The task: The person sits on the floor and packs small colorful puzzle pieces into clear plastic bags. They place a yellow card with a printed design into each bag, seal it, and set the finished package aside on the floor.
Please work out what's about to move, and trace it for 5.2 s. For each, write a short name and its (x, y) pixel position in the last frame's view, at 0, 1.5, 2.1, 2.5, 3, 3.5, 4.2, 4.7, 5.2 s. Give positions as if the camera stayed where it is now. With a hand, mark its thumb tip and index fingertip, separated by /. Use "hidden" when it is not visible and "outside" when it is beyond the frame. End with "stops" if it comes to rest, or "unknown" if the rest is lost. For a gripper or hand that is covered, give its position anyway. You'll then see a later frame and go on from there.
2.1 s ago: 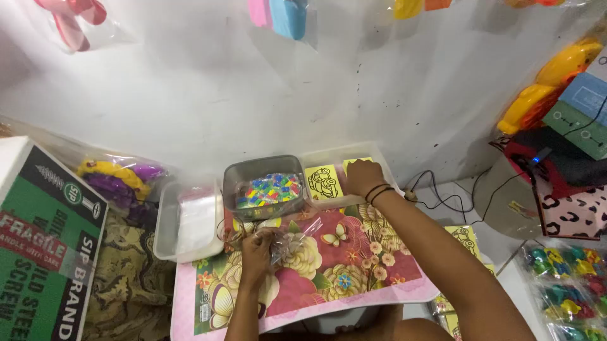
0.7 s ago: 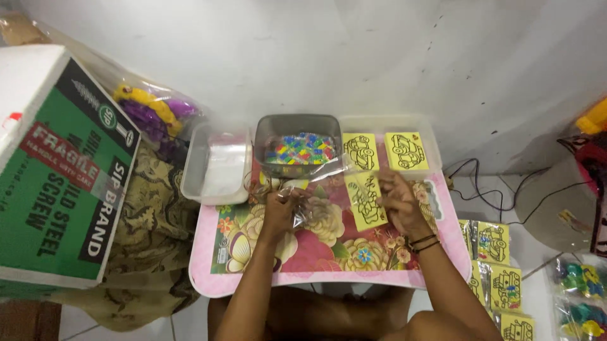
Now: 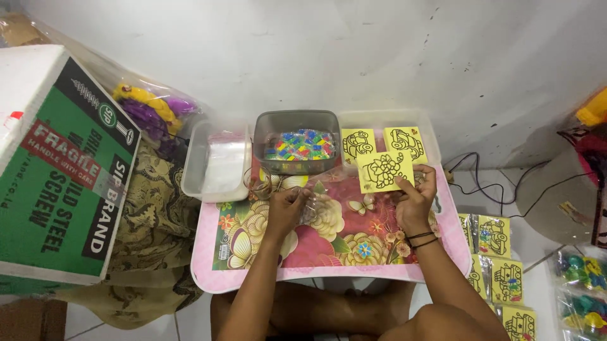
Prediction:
yellow card with flower design: (385, 171) (348, 184) (336, 194) (329, 199) (319, 205) (321, 204) (328, 200) (323, 198) (322, 195)
clear plastic bag: (324, 189) (328, 191) (335, 192) (335, 197) (331, 201) (333, 199) (337, 196) stops
left hand: (314, 186)/(305, 207) (315, 192)/(320, 192) (316, 202)/(316, 186) (317, 203)/(316, 188) (320, 208)/(319, 192) (319, 209)/(319, 192) (323, 203)/(322, 194) (321, 197)/(318, 200) (325, 201)/(316, 207)
right hand: (404, 176)/(419, 168) (365, 187)/(376, 171) (364, 195)/(362, 181) (360, 202)/(356, 186) (351, 216)/(347, 197) (353, 208)/(346, 191) (360, 201)/(355, 189) (355, 206)/(347, 188) (364, 195)/(359, 197)

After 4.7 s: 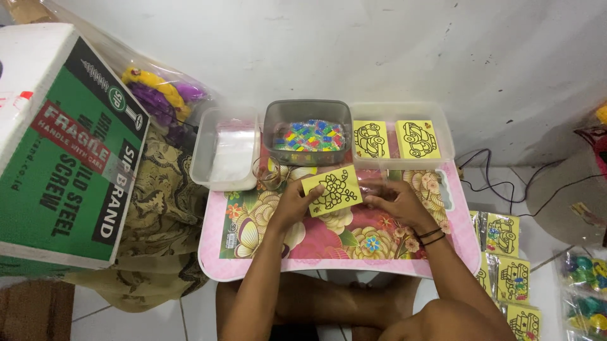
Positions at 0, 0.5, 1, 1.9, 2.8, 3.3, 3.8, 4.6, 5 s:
yellow card with flower design: (332, 190) (332, 187) (332, 188) (321, 186) (324, 181) (320, 179) stops
clear plastic bag: (343, 188) (345, 185) (345, 185) (327, 184) (331, 178) (328, 174) (328, 169) (326, 168) (332, 170)
small packet of colorful pieces: hidden hidden hidden hidden (316, 123) (336, 127) (368, 146) (356, 148) (345, 156)
left hand: (330, 190)/(327, 192) (334, 194)/(325, 199) (332, 194)/(322, 199) (320, 185)/(317, 187) (325, 183)/(318, 189) (324, 180)/(317, 187) (320, 177)/(317, 179) (319, 176)/(314, 178) (324, 183)/(317, 182)
right hand: (365, 200)/(357, 181) (374, 189)/(369, 191) (379, 187)/(380, 195) (337, 137)/(335, 133) (317, 130)/(319, 125) (334, 124)/(338, 116) (373, 139)/(371, 133) (367, 143)/(367, 135) (355, 153)/(356, 142)

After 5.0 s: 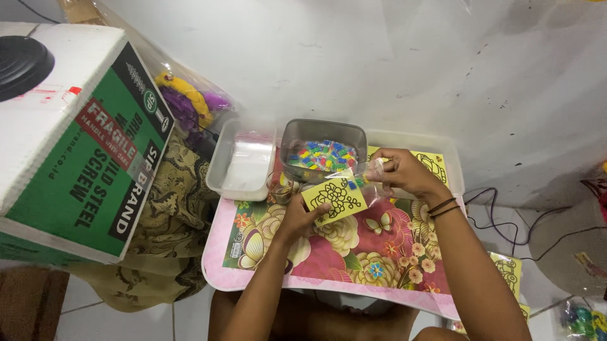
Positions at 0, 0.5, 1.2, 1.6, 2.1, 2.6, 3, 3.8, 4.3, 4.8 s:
yellow card with flower design: (335, 197) (338, 205) (332, 206) (333, 205) (333, 204) (332, 207) (334, 201) (340, 203) (342, 208) (342, 218)
clear plastic bag: (345, 193) (348, 203) (345, 204) (346, 202) (346, 201) (345, 203) (346, 200) (352, 200) (353, 203) (348, 216)
small packet of colorful pieces: (358, 181) (348, 202) (332, 197) (329, 195) (328, 193) (321, 194) (322, 189) (324, 191) (323, 197) (321, 203)
left hand: (337, 205)/(329, 203) (338, 210)/(332, 208) (335, 202)/(332, 203) (336, 201)/(332, 204) (337, 197)/(331, 203) (332, 199)/(330, 203) (328, 194)/(334, 202) (334, 197)/(338, 208) (335, 197)/(334, 207) (332, 203)/(337, 210)
right hand: (369, 179)/(370, 169) (354, 191)/(352, 174) (344, 193)/(340, 191) (344, 192)/(341, 188) (342, 194)/(341, 193) (338, 197)/(336, 195) (336, 189)/(338, 188) (338, 190)/(339, 191) (339, 196)/(340, 196) (370, 144)/(356, 155)

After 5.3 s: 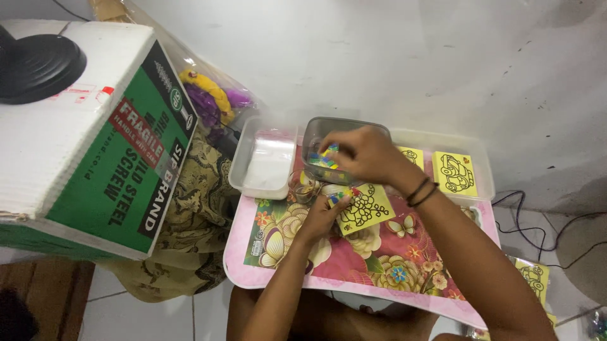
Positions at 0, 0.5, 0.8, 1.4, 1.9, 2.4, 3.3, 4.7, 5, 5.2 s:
yellow card with flower design: (364, 207) (357, 220) (358, 218) (359, 215) (359, 213) (359, 214) (362, 197) (367, 203) stops
clear plastic bag: (368, 204) (358, 220) (359, 218) (361, 214) (361, 212) (361, 213) (368, 192) (375, 198) stops
left hand: (352, 198)/(354, 203) (344, 209)/(350, 195) (344, 204)/(351, 192) (342, 196)/(354, 189) (350, 197)/(355, 199) (346, 197)/(353, 195) (352, 186)/(351, 203) (356, 190)/(357, 212) stops
right hand: (330, 156)/(322, 152) (317, 194)/(307, 189) (314, 192)/(303, 182) (316, 183)/(313, 180) (315, 175)/(313, 174) (317, 177)/(312, 175) (405, 203)/(404, 199) (398, 211)/(401, 212) stops

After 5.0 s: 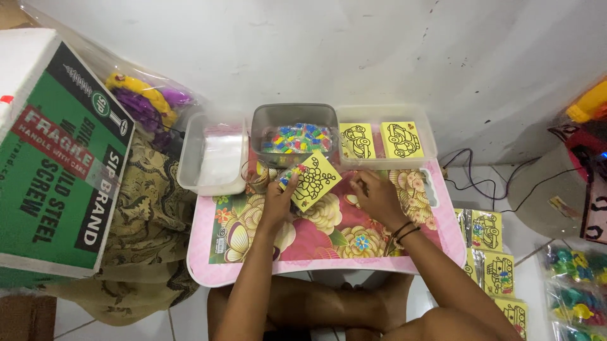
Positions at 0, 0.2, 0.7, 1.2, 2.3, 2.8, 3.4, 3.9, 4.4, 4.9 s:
left hand: (302, 169)/(307, 190) (303, 170)/(306, 188) (299, 166)/(304, 188) (296, 165)/(302, 185) (299, 166)/(305, 185) (300, 170)/(308, 187) (298, 171)/(304, 186) (311, 197)/(307, 178) stops
right hand: (352, 185)/(355, 183) (351, 183)/(353, 183) (349, 192)/(346, 185) (352, 184)/(352, 182) (361, 179)/(360, 177) (370, 170)/(381, 158) (359, 164)/(360, 157) (339, 183)/(339, 175) (335, 185)/(336, 180) (333, 183)/(333, 178)

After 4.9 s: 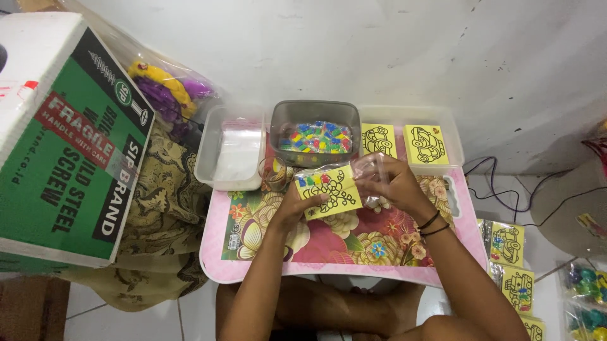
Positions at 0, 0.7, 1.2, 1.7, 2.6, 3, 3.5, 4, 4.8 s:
yellow card with flower design: (328, 191) (328, 192) (328, 175) (339, 194) (336, 189) (336, 191) (331, 192) (329, 190) (333, 187)
clear plastic bag: (340, 187) (337, 188) (331, 174) (339, 193) (336, 189) (336, 191) (331, 192) (329, 190) (333, 187)
small packet of colorful pieces: (313, 180) (313, 180) (307, 173) (325, 200) (324, 198) (324, 200) (319, 196) stops
left hand: (331, 198)/(328, 180) (333, 197)/(330, 180) (327, 185)/(323, 173) (331, 189)/(332, 175) (329, 186)/(326, 173) (328, 187)/(327, 171) (334, 200)/(322, 170) (335, 197)/(321, 169) (317, 180)/(317, 167)
right hand: (354, 187)/(354, 181) (352, 186)/(349, 189) (375, 174)/(374, 156) (351, 195)/(369, 150) (354, 188)/(367, 157) (353, 186)/(366, 158) (346, 191)/(360, 159) (351, 190)/(359, 160) (355, 186)/(366, 159)

